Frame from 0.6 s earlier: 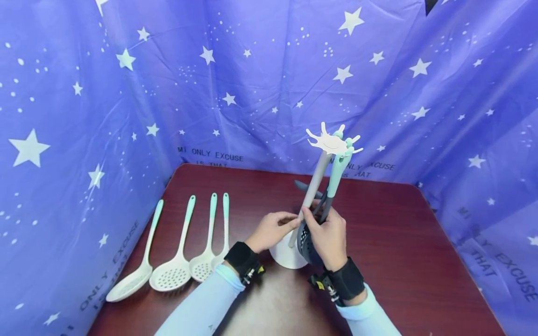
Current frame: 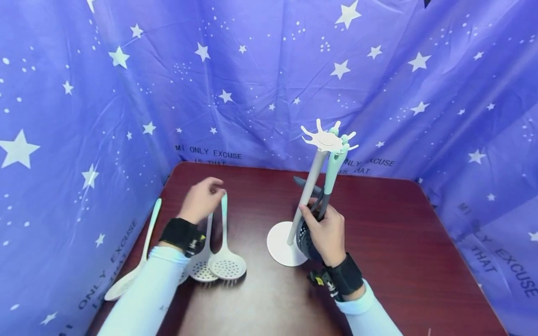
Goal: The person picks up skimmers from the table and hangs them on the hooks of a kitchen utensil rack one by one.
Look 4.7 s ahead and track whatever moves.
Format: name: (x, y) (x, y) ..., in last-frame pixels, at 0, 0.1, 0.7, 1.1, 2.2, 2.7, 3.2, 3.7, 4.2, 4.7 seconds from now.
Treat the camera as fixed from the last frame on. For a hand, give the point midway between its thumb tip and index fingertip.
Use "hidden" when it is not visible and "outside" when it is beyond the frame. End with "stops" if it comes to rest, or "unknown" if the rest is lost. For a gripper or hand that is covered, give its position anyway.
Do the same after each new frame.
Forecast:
white skimmer with mint handle: (146, 246) (146, 246) (148, 235) (149, 235) (220, 163) (252, 161) (267, 158) (277, 156) (280, 159) (283, 163)
left hand: (225, 186) (203, 185) (155, 223) (156, 224) (223, 143) (258, 140) (274, 138) (289, 141) (294, 145) (298, 150)

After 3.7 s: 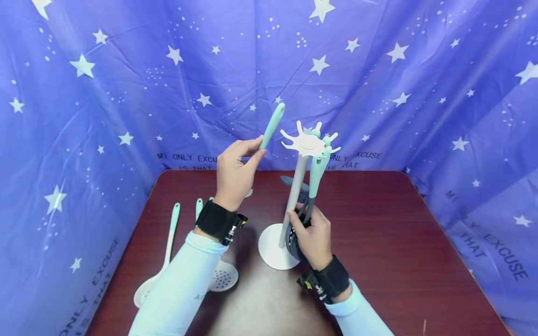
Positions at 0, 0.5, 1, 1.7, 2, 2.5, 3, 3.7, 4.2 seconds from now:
white skimmer with mint handle: (255, 162) (259, 165) (262, 168) (265, 169) (278, 180) (286, 182) stops
left hand: (268, 143) (275, 148) (278, 152) (281, 158) (288, 168) (262, 163) (213, 172) (210, 176) (198, 185)

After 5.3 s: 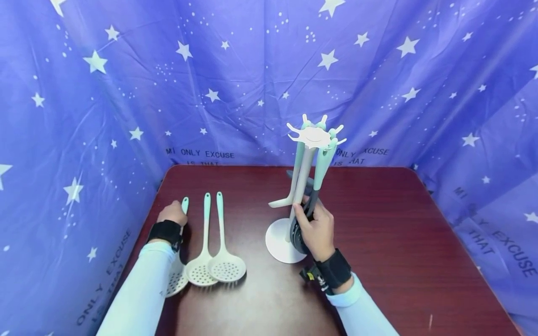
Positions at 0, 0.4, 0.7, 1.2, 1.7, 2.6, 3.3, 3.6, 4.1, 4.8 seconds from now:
white skimmer with mint handle: (177, 239) (179, 234) (177, 214) (207, 180) (237, 173) (263, 176) (283, 186) (288, 188) stops
left hand: (183, 215) (185, 210) (185, 184) (217, 154) (245, 146) (278, 153) (287, 165) (266, 159) (236, 166) (209, 188)

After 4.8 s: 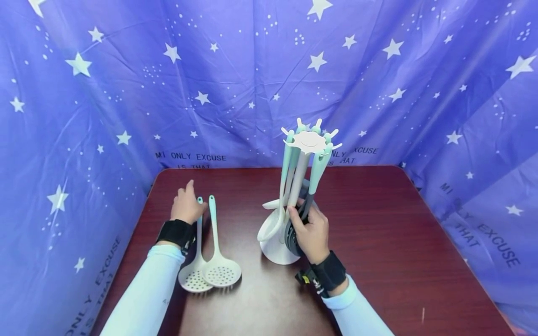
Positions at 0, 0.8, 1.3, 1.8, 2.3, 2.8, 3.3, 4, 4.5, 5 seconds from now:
white skimmer with mint handle: (199, 243) (204, 239) (200, 232) (184, 214) (216, 180) (255, 190) (261, 192) (267, 195) (269, 196) (271, 200)
left hand: (201, 192) (203, 210) (199, 199) (183, 179) (212, 151) (261, 170) (272, 171) (278, 174) (277, 175) (240, 164)

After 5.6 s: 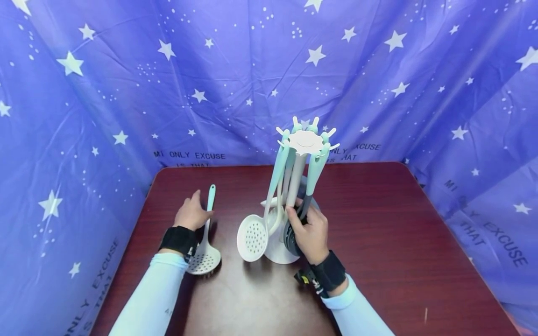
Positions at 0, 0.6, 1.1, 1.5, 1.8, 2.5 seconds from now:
white skimmer with mint handle: (207, 229) (207, 227) (204, 224) (201, 196) (202, 185) (265, 227)
left hand: (208, 201) (211, 212) (207, 207) (202, 178) (204, 168) (256, 201)

